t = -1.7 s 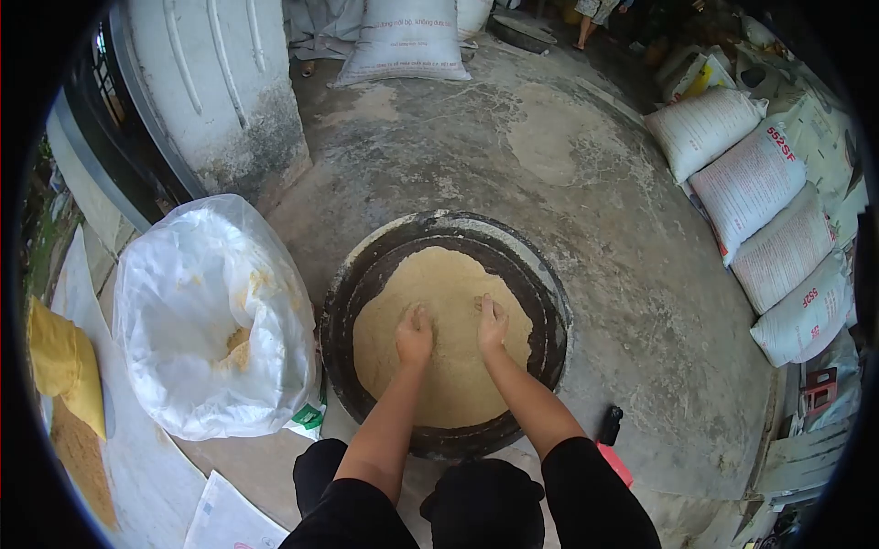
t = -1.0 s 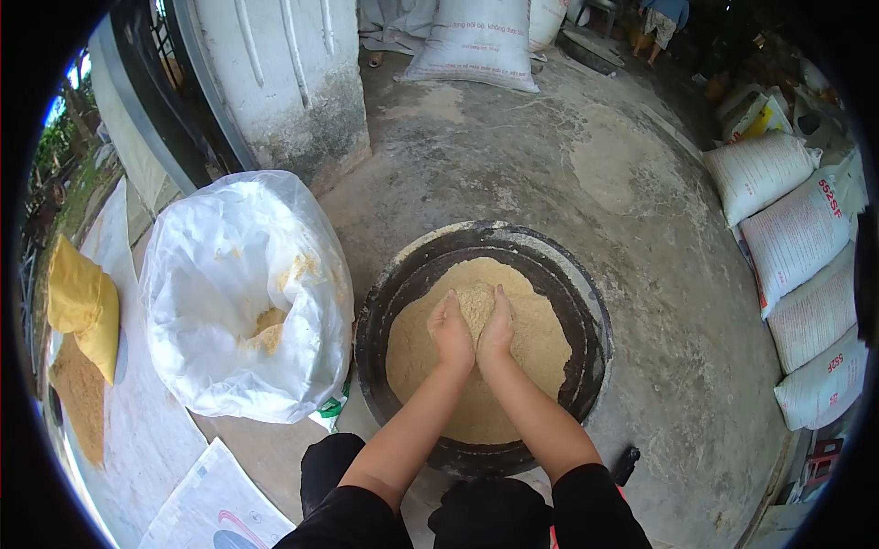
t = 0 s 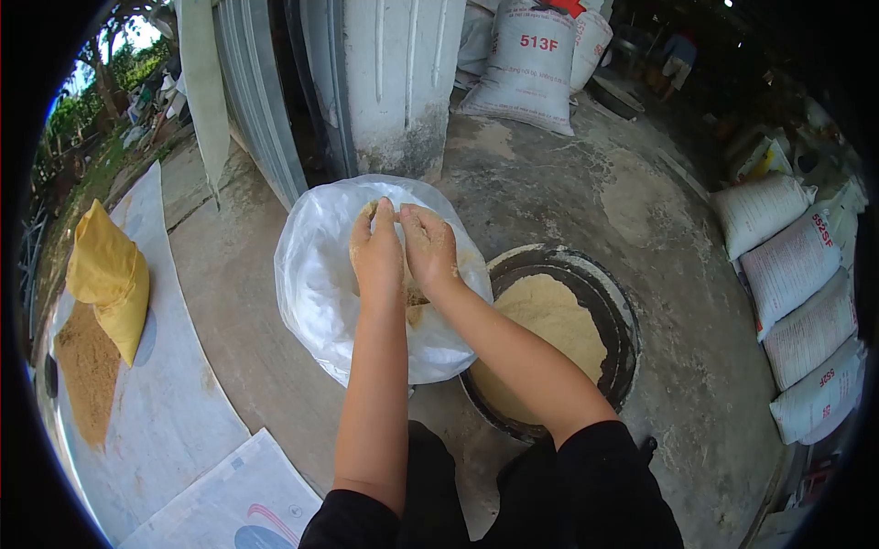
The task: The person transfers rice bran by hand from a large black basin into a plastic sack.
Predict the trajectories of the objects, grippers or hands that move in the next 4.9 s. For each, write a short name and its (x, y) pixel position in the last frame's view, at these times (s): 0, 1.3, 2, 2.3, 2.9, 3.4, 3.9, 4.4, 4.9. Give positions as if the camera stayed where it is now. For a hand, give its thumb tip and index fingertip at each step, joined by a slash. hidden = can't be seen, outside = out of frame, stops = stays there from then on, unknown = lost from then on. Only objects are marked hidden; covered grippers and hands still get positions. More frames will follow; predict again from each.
handful of rice bran: hidden (543, 357) (494, 240) (413, 238) hidden hidden hidden hidden hidden
handful of rice bran: hidden hidden hidden hidden hidden (540, 330) (565, 283) (413, 232) hidden
left hand: (379, 202)/(379, 205) (534, 351)/(536, 354) (472, 230)/(489, 225) (402, 224)/(406, 218) (524, 318)/(513, 309) (527, 320)/(529, 322) (537, 264)/(554, 270) (367, 214)/(396, 213) (478, 216)/(474, 214)
right hand: (409, 210)/(399, 218) (559, 352)/(548, 359) (521, 219)/(495, 223) (419, 211)/(409, 228) (595, 323)/(589, 325) (559, 322)/(551, 324) (588, 275)/(572, 267) (447, 199)/(420, 210) (527, 218)/(507, 221)

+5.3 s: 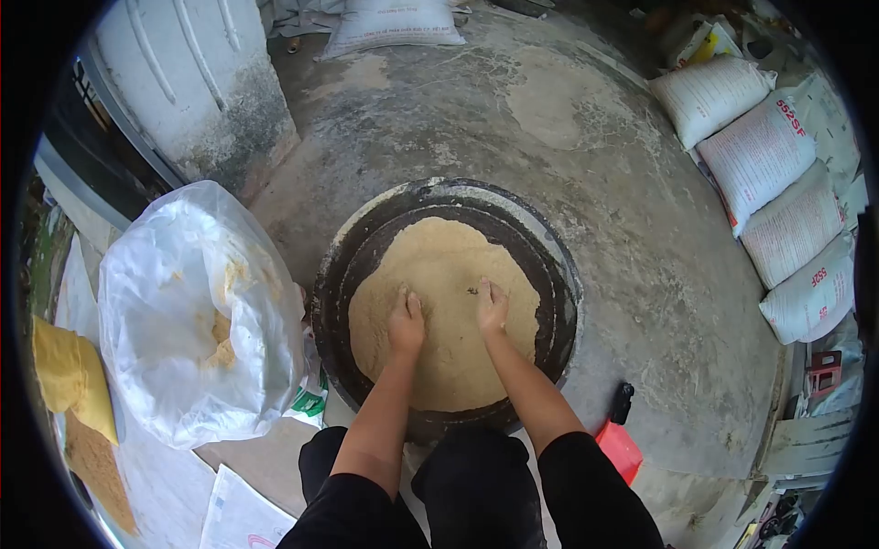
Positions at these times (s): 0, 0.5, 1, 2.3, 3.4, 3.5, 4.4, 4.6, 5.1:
handful of rice bran: hidden (435, 304) (328, 217) hidden hidden hidden hidden hidden hidden
handful of rice bran: hidden hidden hidden hidden (425, 298) (421, 287) (159, 317) hidden hidden
left hand: (414, 294)/(406, 288) (419, 302)/(428, 298) (303, 226)/(322, 213) (409, 265)/(399, 252) (402, 289)/(416, 288) (392, 276)/(408, 274) (108, 291)/(131, 279) (130, 281)/(146, 266) (379, 351)/(361, 323)
right hand: (484, 278)/(479, 282) (451, 292)/(439, 295) (354, 184)/(325, 194) (460, 239)/(452, 245) (449, 274)/(436, 283) (451, 258)/(430, 264) (143, 256)/(155, 278) (139, 243)/(156, 253) (420, 364)/(408, 341)

